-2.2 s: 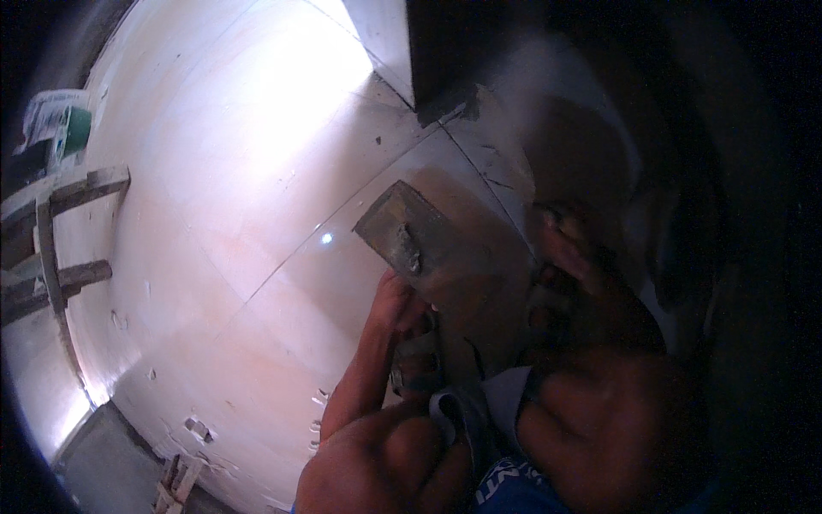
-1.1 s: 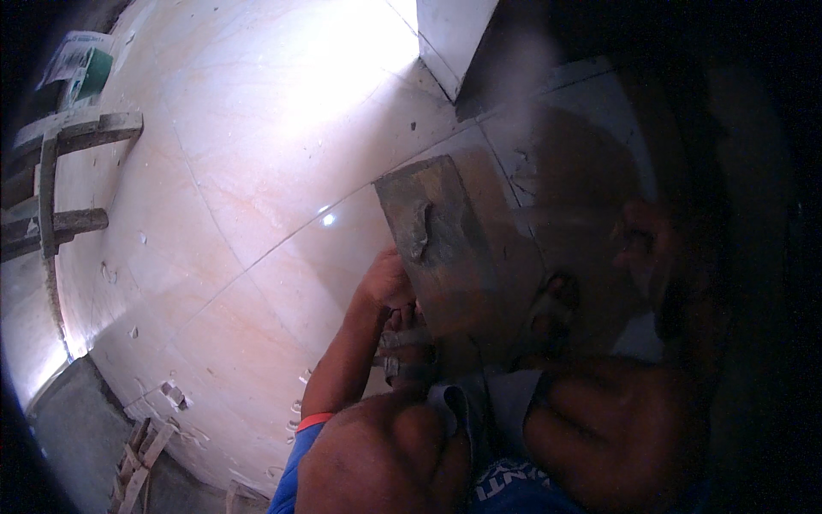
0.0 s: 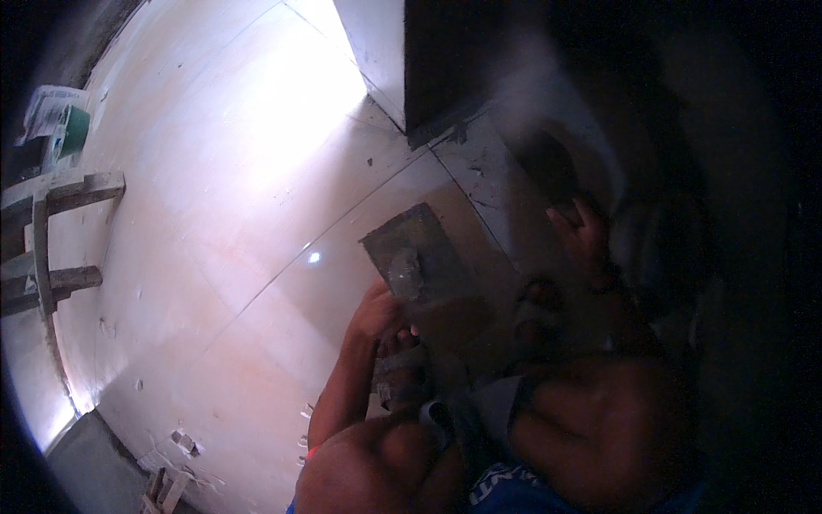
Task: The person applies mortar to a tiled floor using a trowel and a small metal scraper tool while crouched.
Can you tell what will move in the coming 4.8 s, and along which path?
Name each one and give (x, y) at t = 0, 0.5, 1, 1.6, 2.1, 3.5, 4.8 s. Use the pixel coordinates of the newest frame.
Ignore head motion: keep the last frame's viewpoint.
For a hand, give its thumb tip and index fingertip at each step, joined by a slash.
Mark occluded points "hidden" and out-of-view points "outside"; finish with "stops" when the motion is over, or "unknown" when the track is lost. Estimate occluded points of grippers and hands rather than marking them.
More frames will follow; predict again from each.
rectangular metal plastering trowel with mortar: (424, 276) (420, 277) (409, 282) (410, 286) (413, 286) (402, 288) (397, 291)
wooden-handled masonry trowel: (552, 180) (536, 149) (564, 166) (554, 152) (552, 142) (509, 177) (534, 139)
left hand: (408, 282)/(420, 277) (402, 287)/(413, 277) (391, 297)/(401, 283) (395, 295)/(405, 282) (398, 296)/(406, 281) (386, 293)/(395, 283) (386, 297)/(397, 282)
right hand: (557, 215)/(564, 204) (549, 157)/(530, 164) (563, 193)/(564, 185) (558, 190)/(564, 172) (553, 173)/(553, 165) (524, 216)/(502, 211) (557, 150)/(540, 161)

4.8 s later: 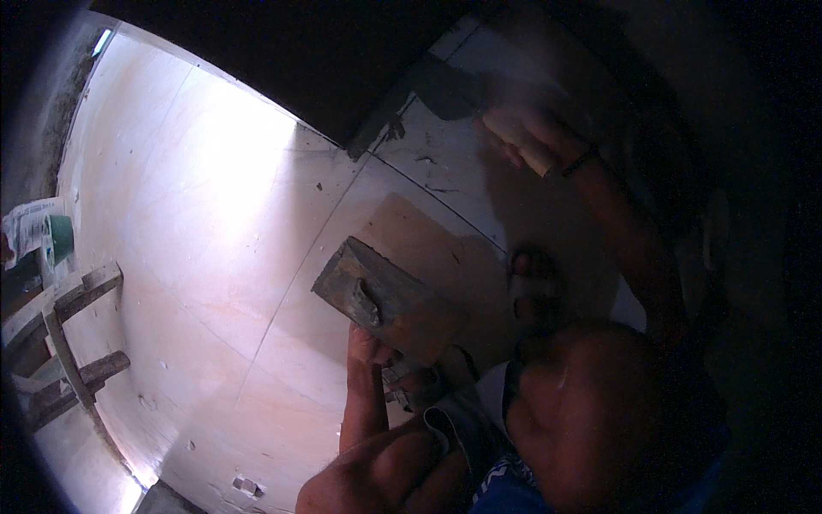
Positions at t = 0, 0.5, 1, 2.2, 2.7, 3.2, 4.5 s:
rectangular metal plastering trowel with mortar: (385, 299) (391, 270) (376, 248) (381, 258) (390, 263) (393, 266) (398, 272)
wooden-handled masonry trowel: (473, 108) (526, 147) (477, 274) (531, 127) (491, 94) (475, 91) (509, 87)
left hand: (376, 308)/(384, 290) (380, 286)/(389, 273) (369, 271)/(378, 254) (384, 277)/(390, 260) (382, 282)/(392, 268) (384, 284)/(395, 271) (392, 292)/(401, 278)
right hand: (499, 112)/(487, 128) (547, 169)/(541, 169) (535, 277)/(529, 255) (546, 180)/(550, 156) (510, 123)/(503, 129) (486, 104)/(489, 120) (521, 119)/(521, 100)

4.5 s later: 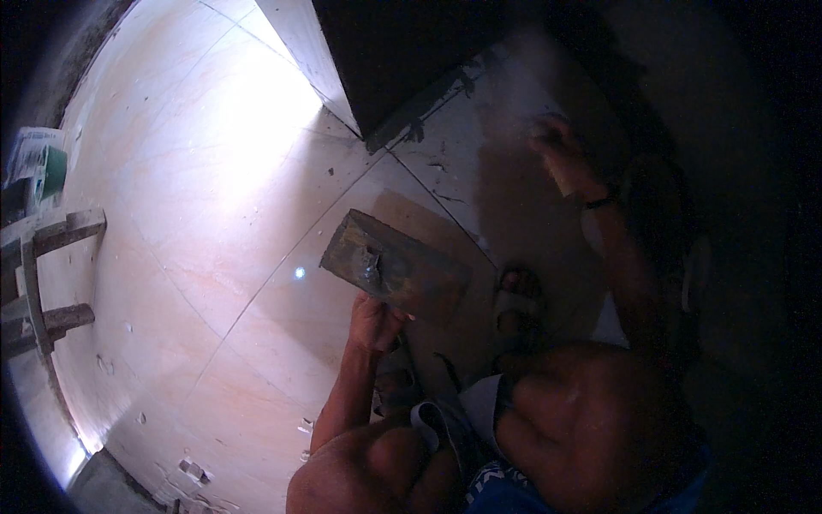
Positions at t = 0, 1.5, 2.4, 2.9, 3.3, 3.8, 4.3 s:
wooden-handled masonry trowel: (527, 109) (489, 121) (495, 117) (467, 137) (440, 171) (454, 196) (441, 225)
left hand: (383, 286)/(394, 273) (390, 285)/(401, 272) (390, 286)/(401, 276) (390, 286)/(401, 276) (387, 284)/(398, 271) (369, 270)/(383, 259) (366, 285)/(378, 272)
right hand: (533, 140)/(535, 123) (503, 145)/(498, 129) (504, 152)/(504, 138) (493, 168)/(492, 152) (478, 194)/(472, 167) (527, 222)/(504, 217) (532, 220)/(507, 200)

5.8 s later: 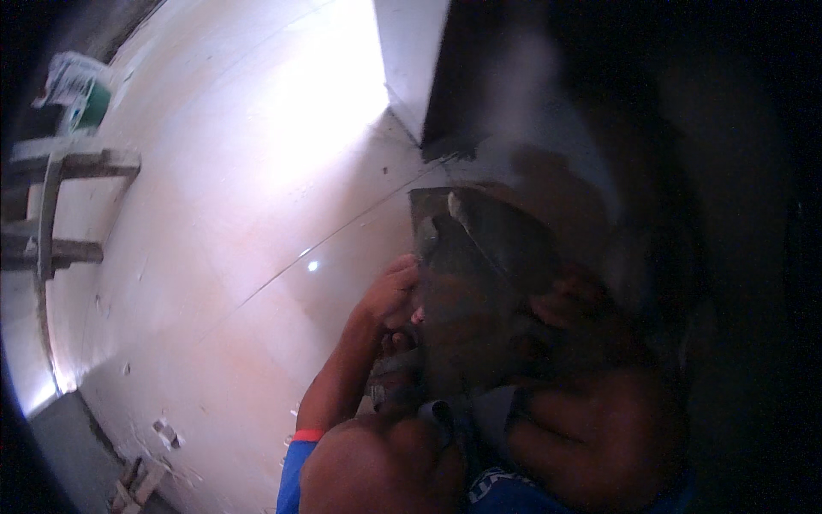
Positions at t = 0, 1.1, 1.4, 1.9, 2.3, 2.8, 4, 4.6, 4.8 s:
rectangular metal plastering trowel with mortar: (460, 276) (430, 280) (434, 280) (433, 284) stops
wooden-handled masonry trowel: (511, 251) (545, 133) (546, 130) (543, 130) (535, 131) (568, 139) (560, 137) (550, 143) (535, 153)
left hand: (422, 263)/(435, 264) (414, 284)/(426, 277) (419, 285)/(431, 279) (418, 289)/(430, 283) (418, 290)/(431, 287) (420, 289)/(433, 285) (413, 297)/(426, 285) (417, 291)/(430, 287) (417, 290)/(431, 287)
right hand: (560, 280)/(543, 292) (556, 153)/(545, 158) (556, 142)/(546, 150) (550, 142)/(540, 150) (549, 147)/(538, 155) (585, 161)/(570, 163) (568, 160)/(575, 140) (562, 173)/(564, 157) (552, 183)/(553, 172)

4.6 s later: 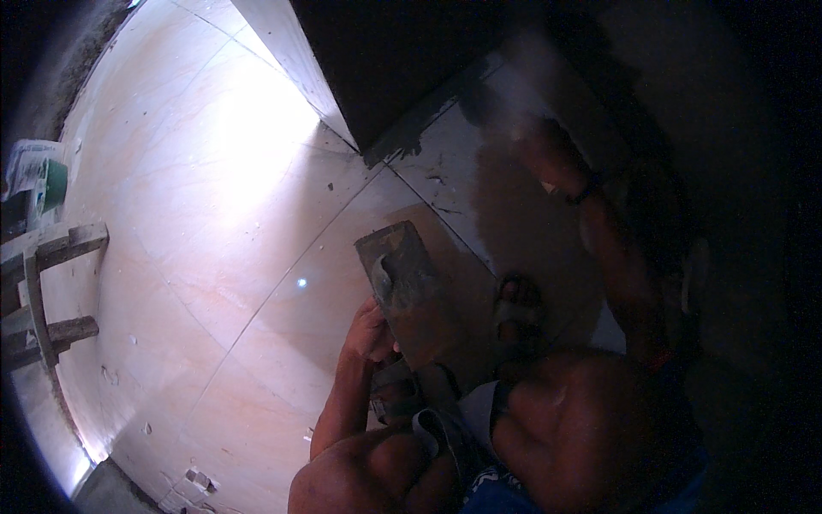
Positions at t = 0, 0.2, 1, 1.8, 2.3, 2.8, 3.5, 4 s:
wooden-handled masonry trowel: (498, 116) (484, 130) (529, 122) (502, 115) (500, 119) (506, 121) (503, 98) (492, 107)
right hand: (518, 145)/(517, 127) (507, 158)/(507, 146) (549, 143)/(535, 148) (516, 132)/(504, 136) (517, 145)/(506, 148) (519, 144)/(502, 150) (517, 110)/(505, 117) (509, 102)/(500, 110)

